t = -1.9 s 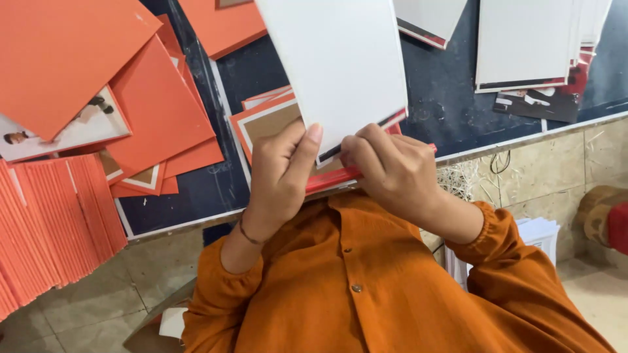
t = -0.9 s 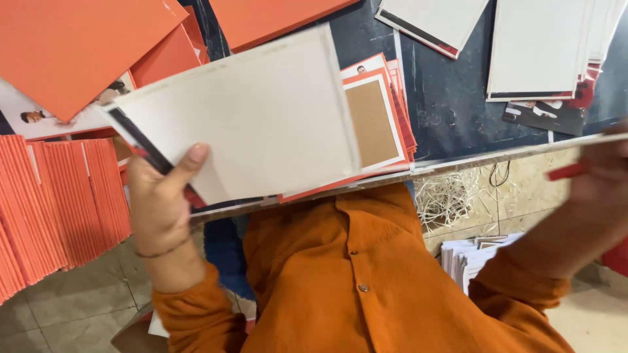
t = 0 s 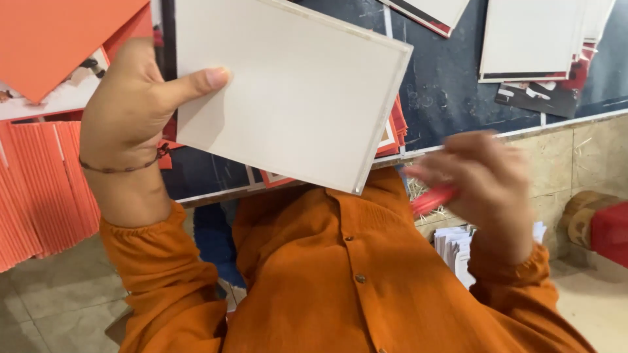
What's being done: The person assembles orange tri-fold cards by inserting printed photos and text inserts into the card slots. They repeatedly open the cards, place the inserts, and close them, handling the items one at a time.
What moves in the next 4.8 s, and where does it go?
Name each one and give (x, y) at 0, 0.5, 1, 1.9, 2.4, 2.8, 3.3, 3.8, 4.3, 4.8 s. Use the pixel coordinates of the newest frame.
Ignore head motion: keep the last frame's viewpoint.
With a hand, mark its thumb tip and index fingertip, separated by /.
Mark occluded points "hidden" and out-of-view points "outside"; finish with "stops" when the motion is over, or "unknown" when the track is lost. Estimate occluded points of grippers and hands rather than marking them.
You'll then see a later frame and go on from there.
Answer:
red utility knife: (437, 199) (374, 200) (385, 215) hidden hidden (529, 116) (416, 144) (508, 109) (403, 109) (387, 101)
wedding photo tri-fold card: (285, 93) (306, 113) (311, 126) (273, 189) (225, 182) (229, 179) (282, 183) (340, 121) (309, 112) (307, 106)
left hand: (227, 72)/(229, 56) (266, 99)/(262, 101) (281, 109)/(265, 117) (245, 149)/(224, 153) (139, 213)/(185, 209) (140, 122)/(198, 70) (358, 116)/(365, 88) (256, 128)/(270, 125) (252, 133)/(242, 147) (248, 129)/(241, 148)
right hand: (408, 182)/(432, 155) (350, 186)/(365, 201) (361, 209)/(382, 216) (545, 115)/(572, 144) unknown

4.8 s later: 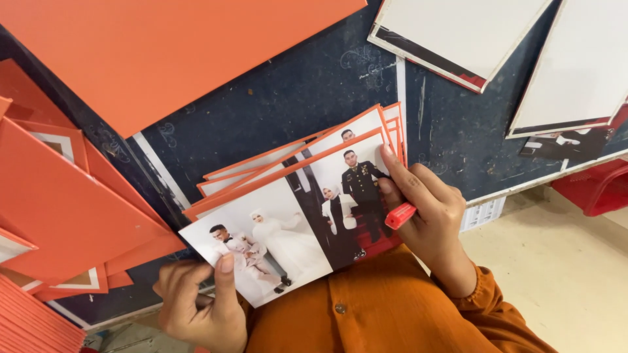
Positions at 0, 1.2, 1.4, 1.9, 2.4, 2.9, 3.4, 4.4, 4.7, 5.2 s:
red utility knife: (401, 215) (406, 204) (409, 200) (407, 198) (388, 199) (387, 189) (396, 184) (432, 192) (422, 191) (407, 183)
wedding photo tri-fold card: (297, 216) (308, 218) (310, 220) (311, 221) (309, 219) (312, 222) (313, 224) (308, 212) stops
left hand: (226, 251)/(221, 273) (232, 245)/(230, 262) (228, 246)/(229, 260) (230, 241)/(228, 262) (234, 241)/(230, 259) (234, 240)/(229, 265) (231, 242)/(230, 273) (226, 228)/(224, 255) (229, 230)/(225, 259) (230, 240)/(224, 261)
right hand: (386, 181)/(388, 152) (389, 172)/(389, 146) (389, 171)/(391, 145) (392, 172)/(389, 145) (404, 173)/(376, 148) (407, 186)/(375, 145) (404, 181)/(389, 144) (398, 221)/(405, 221) (399, 215)/(409, 221) (394, 205)/(432, 211)

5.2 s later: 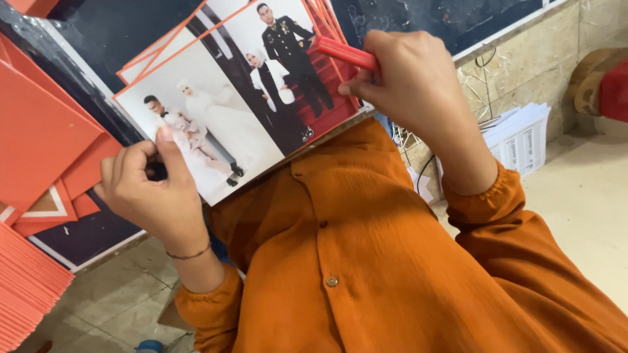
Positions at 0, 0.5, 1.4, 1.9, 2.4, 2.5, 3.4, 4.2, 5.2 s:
red utility knife: (348, 55) (332, 74) (272, 74) (235, 74) (185, 111) (227, 153) (274, 73) outside (208, 168)
wedding photo tri-fold card: (241, 98) (248, 111) (245, 98) (242, 107) (228, 107) (247, 101) (210, 123) (248, 101) (234, 87)
left hand: (163, 128)/(169, 162) (159, 138)/(151, 156) (155, 133)/(154, 157) (157, 136)/(159, 185) (215, 205)/(156, 211) (207, 221)/(149, 217) (192, 191)/(176, 191) (203, 187)/(201, 192) (202, 172)/(174, 171)
right hand: (347, 90)/(384, 78) (348, 80)/(312, 64) (328, 0)/outside (249, 71)/(223, 69) (155, 117)/(111, 121) (210, 167)/(164, 170) (292, 107)/(271, 39) outside (238, 177)/(217, 161)

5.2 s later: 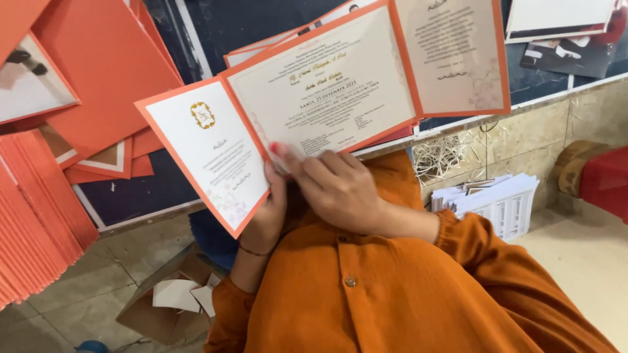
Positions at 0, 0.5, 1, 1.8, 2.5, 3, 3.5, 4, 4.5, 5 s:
red utility knife: (282, 153) (315, 149) outside outside outside (383, 145) (378, 149) outside (625, 123) (613, 141)
wedding photo tri-fold card: (319, 90) (344, 92) (404, 105) (382, 183) stops
wedding photo tri-fold card: outside outside outside outside outside (392, 14) (446, 55) (250, 91) (263, 234) (192, 196)
orange cover board with brown centre: hidden hidden hidden outside (331, 68) (293, 97) stops
left hand: (268, 157)/(245, 150) (294, 180)/(243, 145) (328, 89)/(300, 45) outside (327, 48)/outside (350, 92)/(336, 119) (327, 165)/(382, 125) (169, 131)/(174, 155) (221, 164)/(169, 182) (47, 177)/(62, 121)
right hand: (306, 167)/(290, 149) (333, 170)/(319, 149) (594, 86)/(556, 93) outside outside (390, 124)/(400, 131) (349, 193)/(368, 184) (615, 77)/outside unknown

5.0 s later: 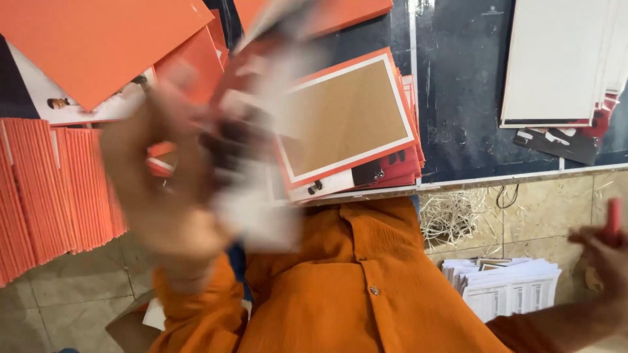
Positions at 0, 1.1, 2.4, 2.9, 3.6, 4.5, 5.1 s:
red utility knife: (613, 224) hidden (420, 133) (421, 133) (423, 131) (425, 126) (430, 128)
wedding photo tri-fold card: (255, 132) hidden (337, 152) (337, 154) (341, 148) (339, 124) (345, 128)
orange cover board with brown centre: (339, 118) (337, 132) (337, 99) (337, 99) (337, 99) (337, 99) hidden
left hand: (181, 120)/(190, 99) (364, 175)/(366, 134) (280, 147)/(271, 168) (280, 147)/(273, 167) (282, 141)/(276, 161) (280, 136)/(276, 159) (288, 141)/(278, 157)

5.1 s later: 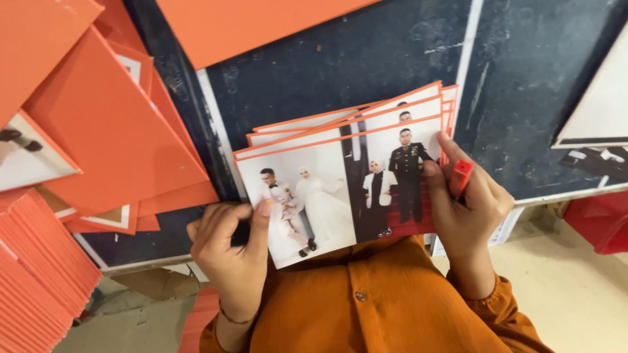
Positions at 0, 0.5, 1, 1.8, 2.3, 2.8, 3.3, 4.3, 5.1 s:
red utility knife: (460, 178) (448, 174) (450, 170) (446, 175) (444, 169) (441, 164) (481, 204) (451, 189) (438, 176)
right hand: (433, 162)/(446, 143) (430, 159)/(435, 140) (430, 154)/(431, 156) (431, 158)/(436, 134) (438, 155)/(436, 135) (428, 163)/(438, 139) (435, 207)/(440, 208) (424, 199)/(447, 216) (422, 181)/(461, 213)

